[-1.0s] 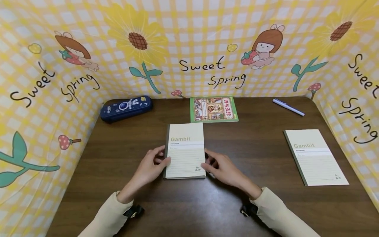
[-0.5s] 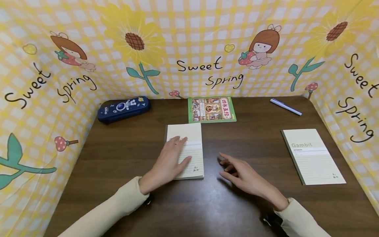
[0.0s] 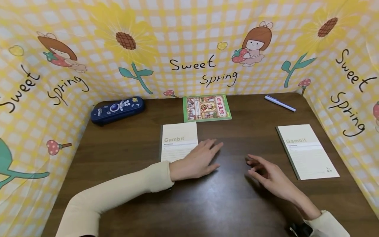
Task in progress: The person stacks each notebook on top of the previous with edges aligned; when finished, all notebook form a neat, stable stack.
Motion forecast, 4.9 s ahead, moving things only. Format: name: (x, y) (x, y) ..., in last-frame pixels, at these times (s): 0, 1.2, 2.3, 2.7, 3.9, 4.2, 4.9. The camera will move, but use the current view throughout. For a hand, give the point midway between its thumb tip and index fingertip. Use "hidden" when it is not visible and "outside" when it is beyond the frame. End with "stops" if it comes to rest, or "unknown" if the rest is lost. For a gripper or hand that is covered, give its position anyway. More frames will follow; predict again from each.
cream Gambit notebook: (307, 151) (307, 151) (299, 150) (286, 147) (266, 147) stops
left hand: (215, 153) (287, 174) (281, 176) (268, 173) (251, 157) (250, 140) (246, 142)
right hand: (240, 163) (307, 162) (296, 167) (283, 166) (267, 160) (275, 149) (279, 148)

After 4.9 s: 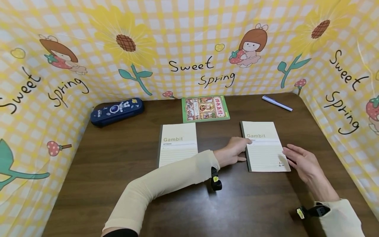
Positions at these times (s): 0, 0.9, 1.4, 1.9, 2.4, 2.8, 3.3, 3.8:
cream Gambit notebook: (264, 145) (261, 143) (239, 141) (211, 143) (186, 143) (177, 144) (176, 146) (177, 147)
left hand: (244, 141) (233, 137) (212, 135) (185, 139) (161, 141) (153, 142) (154, 142) (155, 144)
right hand: (276, 147) (270, 146) (251, 143) (223, 144) (197, 144) (188, 145) (187, 147) (188, 148)

